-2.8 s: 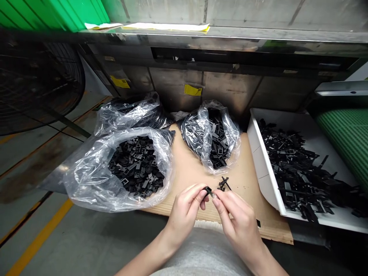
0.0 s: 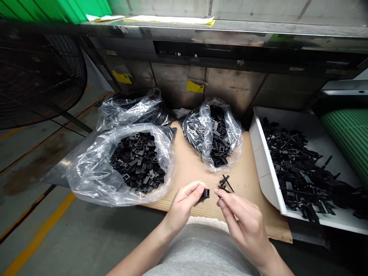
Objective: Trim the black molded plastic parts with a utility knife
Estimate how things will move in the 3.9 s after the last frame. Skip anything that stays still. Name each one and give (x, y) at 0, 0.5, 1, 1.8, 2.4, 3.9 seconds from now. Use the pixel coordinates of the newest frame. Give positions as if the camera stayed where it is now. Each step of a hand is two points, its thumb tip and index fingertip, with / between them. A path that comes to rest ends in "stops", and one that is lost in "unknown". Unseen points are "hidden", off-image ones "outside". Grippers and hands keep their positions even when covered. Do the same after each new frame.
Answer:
utility knife: (229, 204) (230, 198) (234, 200) (235, 200) (233, 207) (279, 177)
long black plastic lever: (205, 194) (208, 198) (210, 190) (212, 191) (211, 191) (261, 157)
left hand: (205, 183)/(206, 201) (207, 189)/(211, 203) (211, 186)/(213, 191) (212, 192)/(220, 189) (212, 193)/(219, 189) (212, 198)/(209, 204)
right hand: (223, 207)/(213, 192) (223, 195)/(215, 197) (220, 196)/(216, 190) (228, 197)/(220, 200) (221, 200)/(225, 218) (260, 162)/(259, 156)

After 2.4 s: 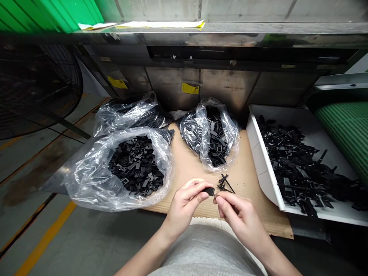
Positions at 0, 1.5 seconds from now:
utility knife: (230, 205) (274, 174)
long black plastic lever: (208, 191) (256, 155)
left hand: (209, 193)/(216, 189) (211, 198)/(208, 204)
right hand: (218, 199)/(222, 217) (254, 160)/(254, 153)

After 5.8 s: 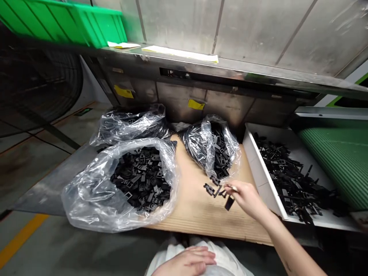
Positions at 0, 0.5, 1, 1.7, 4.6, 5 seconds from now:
utility knife: (233, 189) (225, 202) (222, 199) (240, 203) (305, 189) (337, 208)
black plastic sprue: (220, 191) (218, 202) (217, 201) (220, 200) (284, 183) hidden
black plastic buckle: (209, 189) (209, 207) (209, 206) (202, 202) stops
black plastic buckle: (215, 181) (211, 195) (211, 195) (203, 193) stops
long black plastic lever: (229, 202) hidden hidden (226, 205) (225, 212) (225, 212)
left hand: (196, 261)/(203, 256) (202, 262)/(204, 256) (170, 248)/(173, 251) (194, 215)/(198, 218) unknown
right hand: (228, 189)/(224, 193) (217, 202)/(216, 201) (219, 198)/(213, 198) (226, 193)/(225, 198) (296, 183)/(295, 181) (317, 198)/(325, 192)

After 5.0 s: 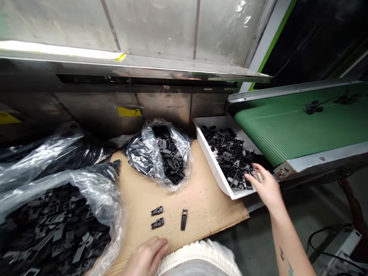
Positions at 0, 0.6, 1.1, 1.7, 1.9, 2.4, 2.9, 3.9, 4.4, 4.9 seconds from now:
utility knife: (263, 176) (197, 221) (190, 238) (195, 224) (193, 226) (184, 214) (195, 234) (192, 226) (194, 213) (197, 220)
black plastic buckle: (158, 223) (165, 225) (161, 237) (163, 231) (164, 230) (165, 231) (165, 232) (167, 232) (162, 217) (165, 225)
right hand: (250, 174)/(256, 166) (191, 225)/(185, 217) (183, 244)/(173, 236) (195, 221)/(186, 223) (179, 231)/(175, 228) (175, 216)/(172, 219) (184, 234)/(177, 239) (179, 223)/(180, 238) (180, 212)/(182, 224) (180, 204)/(181, 209)

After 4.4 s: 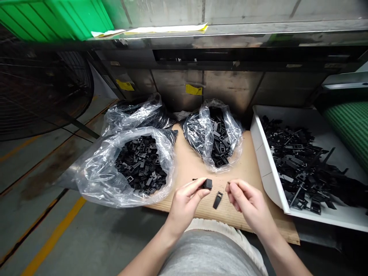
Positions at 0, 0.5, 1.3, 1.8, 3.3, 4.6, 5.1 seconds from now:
utility knife: (239, 195) (238, 204) (241, 208) (237, 213) (242, 208) (247, 210) (246, 217)
black plastic buckle: (206, 184) (209, 191) (207, 195) (210, 200) (212, 198) (219, 200) (217, 197)
left hand: (208, 189)/(212, 182) (210, 197)/(214, 190) (210, 198)/(214, 195) (213, 203)/(219, 198) (216, 202)/(223, 199) (214, 202)/(226, 197) (214, 199)/(222, 207)
right hand: (225, 187)/(223, 198) (225, 181)/(223, 186) (224, 202)/(216, 200) (220, 206)/(217, 216) (226, 206)/(219, 207) (236, 207)/(224, 199) (235, 211)/(229, 211)

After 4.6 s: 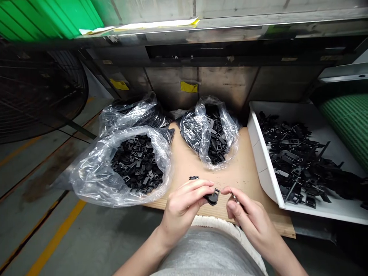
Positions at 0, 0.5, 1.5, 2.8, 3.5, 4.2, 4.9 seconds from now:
utility knife: (240, 205) (238, 213) (246, 209) (236, 197) (230, 200) (236, 190) (220, 204)
black plastic buckle: (211, 197) (210, 193) (204, 219) hidden hidden hidden hidden
black plastic buckle: (194, 178) (194, 178) (194, 178) (194, 178) (207, 188) (205, 207) (198, 195)
left hand: (207, 199)/(218, 193) (206, 195)/(215, 203) (206, 198)/(191, 219) (153, 165)/(153, 159) (208, 191)/(210, 184) (207, 210)/(213, 203) (202, 201)/(208, 193)
right hand: (228, 203)/(218, 195) (227, 207)/(222, 207) (216, 221)/(216, 221) (225, 192)/(220, 187) (225, 202)/(219, 187) (230, 189)/(224, 185) (212, 198)/(212, 211)

